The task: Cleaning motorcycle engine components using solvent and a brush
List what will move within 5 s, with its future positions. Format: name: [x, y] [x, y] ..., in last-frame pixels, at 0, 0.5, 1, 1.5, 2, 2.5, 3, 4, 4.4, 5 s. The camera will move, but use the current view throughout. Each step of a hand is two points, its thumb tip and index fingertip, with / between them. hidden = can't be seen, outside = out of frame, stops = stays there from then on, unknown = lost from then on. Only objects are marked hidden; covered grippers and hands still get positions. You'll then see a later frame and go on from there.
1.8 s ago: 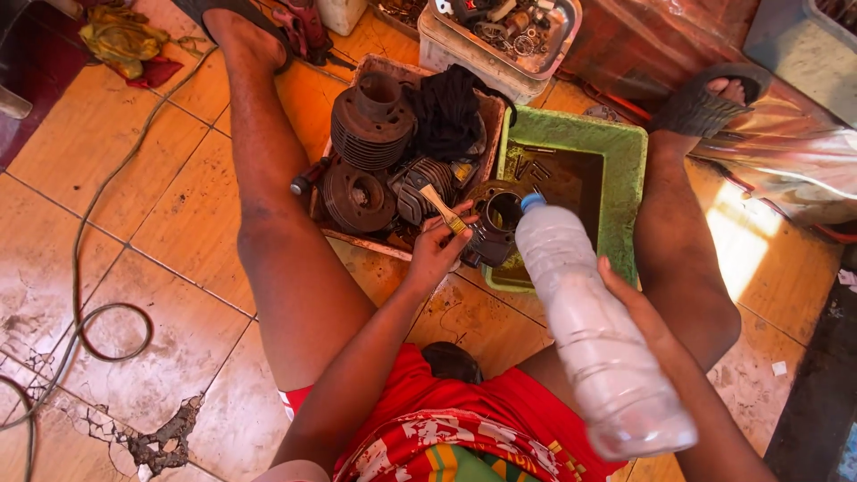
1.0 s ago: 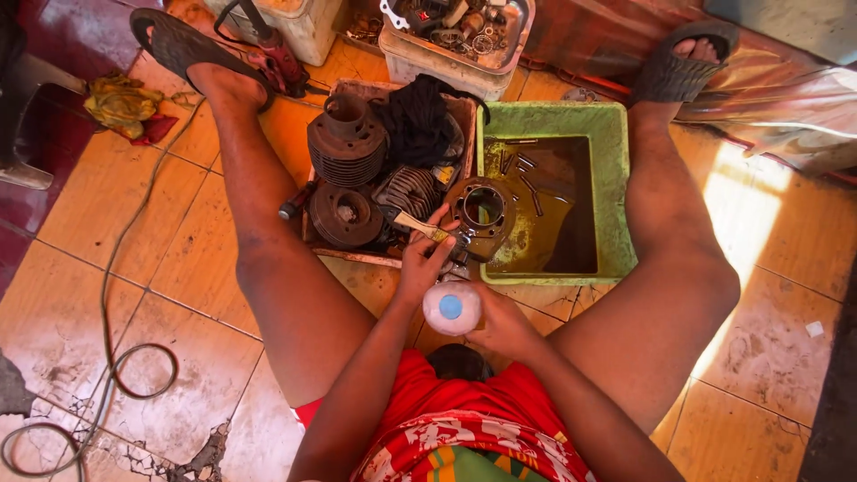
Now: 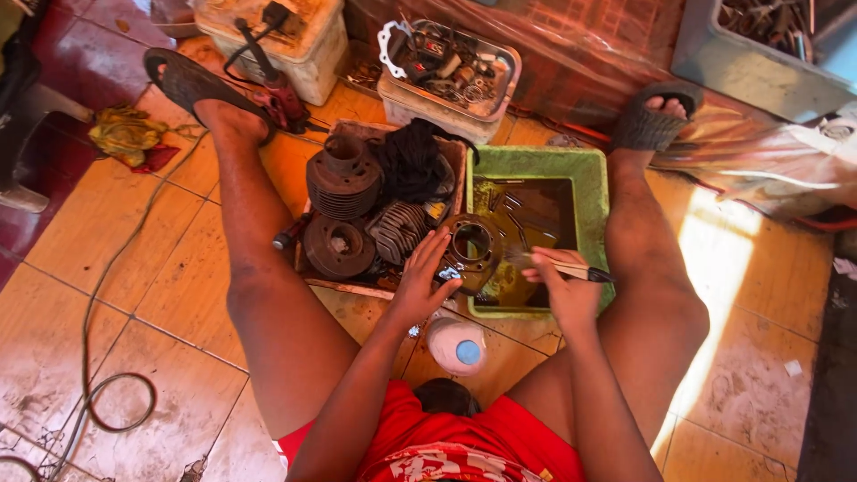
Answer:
wooden brush with black tip: [562, 268] [539, 262] [542, 249] [526, 252] [536, 254] [531, 259] [528, 261] [502, 197] [484, 194] [455, 234]
oily engine cylinder block: [469, 246] [472, 247] [472, 245] [471, 240] [471, 229] [471, 237] [470, 238] [470, 237] [469, 239] [452, 256]
left hand: [462, 281]/[453, 236] [463, 275]/[456, 237] [463, 271]/[450, 240] [463, 264]/[439, 218] [464, 255]/[436, 213] [466, 263]/[449, 213] [468, 265]/[456, 219] [469, 264]/[444, 212] [468, 266]/[439, 213] [467, 278]/[438, 215]
right hand: [525, 259]/[525, 251] [523, 260]/[516, 256] [522, 246]/[513, 248] [514, 246]/[507, 244] [518, 247]/[511, 238] [519, 253]/[512, 248] [509, 262]/[502, 258] [490, 200]/[486, 193] [471, 197]/[467, 193] [446, 240]/[437, 233]

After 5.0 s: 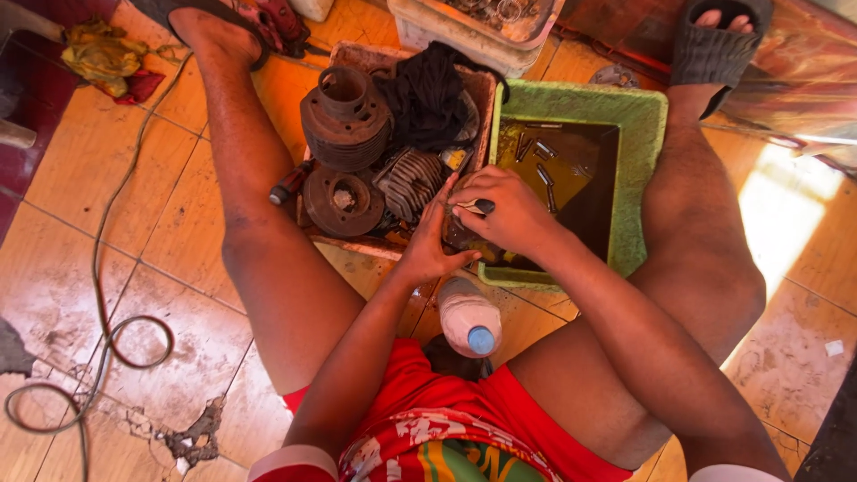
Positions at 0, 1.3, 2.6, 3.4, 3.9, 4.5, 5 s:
wooden brush with black tip: [470, 205] [507, 247] [515, 238] [540, 228] [546, 219] [545, 228] [542, 183]
oily engine cylinder block: [465, 228] [486, 210] stops
left hand: [481, 253]/[451, 178] [492, 252]/[466, 186] [492, 249]/[466, 184] [496, 247]/[473, 184] [499, 256]/[474, 185] [498, 254]/[471, 184] [493, 247]/[459, 181]
right hand: [458, 212]/[449, 203] [495, 254]/[495, 252] [505, 243]/[499, 240] [525, 240]/[516, 238] [529, 229]/[522, 224] [529, 240]/[519, 239] [529, 188]/[526, 171]

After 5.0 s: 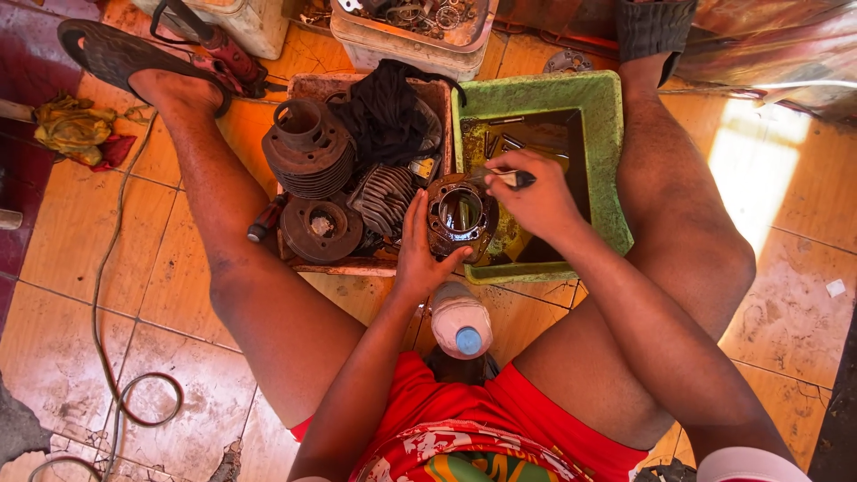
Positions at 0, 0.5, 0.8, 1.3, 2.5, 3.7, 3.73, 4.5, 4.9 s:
wooden brush with black tip: [503, 178] [482, 157] [440, 151] [404, 208] [455, 260] [474, 225] [473, 225] [480, 210] [473, 208]
oily engine cylinder block: [459, 213] [459, 213] [456, 217] [440, 235] [458, 211] stops
left hand: [472, 248]/[427, 190] [471, 248]/[420, 191] [471, 249]/[412, 191] [471, 257]/[416, 199] [460, 275]/[430, 201] [469, 233]/[445, 189] stops
right hand: [492, 185]/[486, 169] [470, 167]/[471, 166] [437, 162]/[440, 158] [413, 221]/[417, 216] [450, 267]/[440, 251] [465, 229]/[460, 219] [465, 229]/[459, 218] [467, 219]/[462, 204] [464, 215]/[465, 199]

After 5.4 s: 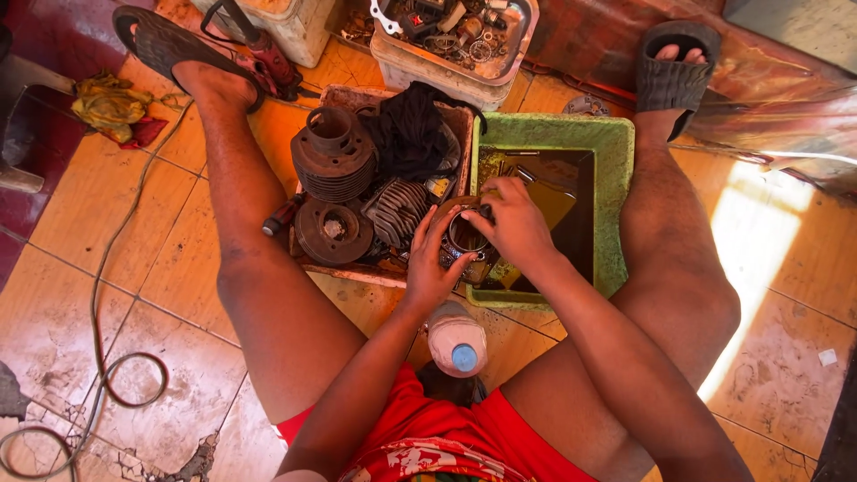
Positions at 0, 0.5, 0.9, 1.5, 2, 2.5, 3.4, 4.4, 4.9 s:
wooden brush with black tip: [482, 214] [475, 219] [479, 213] [473, 216] [470, 221] [482, 211] [467, 234] [477, 211] [481, 214]
right hand: [469, 213]/[487, 211] [467, 206]/[478, 207] [479, 198]/[489, 209] [465, 209]/[473, 209] [461, 211]/[468, 214] [467, 210]/[476, 215] [463, 238]/[470, 227] [464, 210]/[476, 212] [468, 211]/[477, 211]

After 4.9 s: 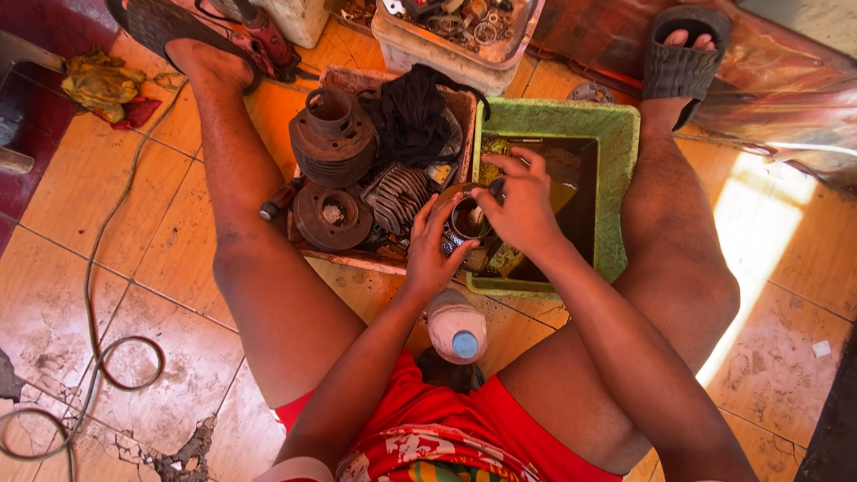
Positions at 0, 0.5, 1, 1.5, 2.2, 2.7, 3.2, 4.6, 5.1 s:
wooden brush with black tip: [485, 201] [476, 203] [475, 209] [475, 224] [472, 215] [488, 198] [478, 209] stops
right hand: [472, 198]/[481, 198] [467, 197]/[476, 198] [466, 213]/[471, 210] [468, 219]/[477, 213] [464, 215]/[475, 207] [480, 190]/[483, 177] [480, 190]/[481, 184] [466, 210]/[473, 205] [468, 221]/[477, 207]

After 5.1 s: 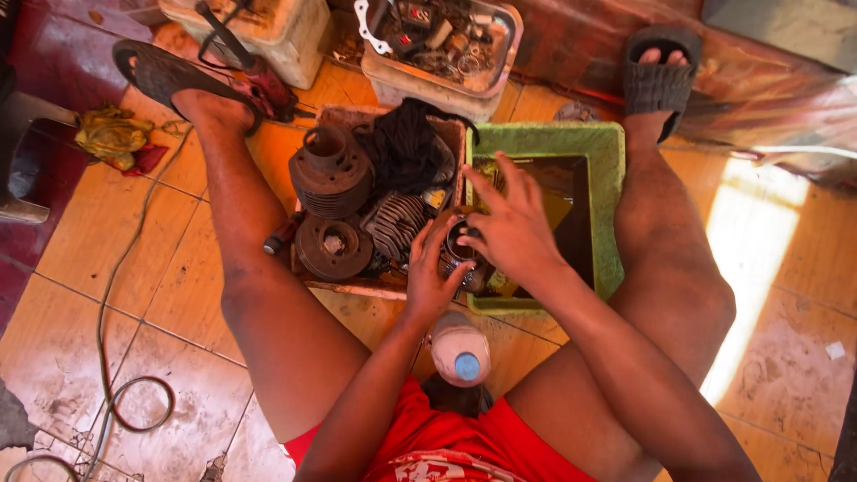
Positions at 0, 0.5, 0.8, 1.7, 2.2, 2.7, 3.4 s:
wooden brush with black tip: [469, 236] [482, 236] [473, 232] [466, 237] [480, 222] [467, 230] [484, 218]
right hand: [463, 242]/[471, 228] [472, 245]/[480, 232] [467, 241]/[475, 230] [467, 240]/[464, 231] [471, 221]/[471, 217] [462, 223]/[467, 221] [480, 213]/[476, 220]

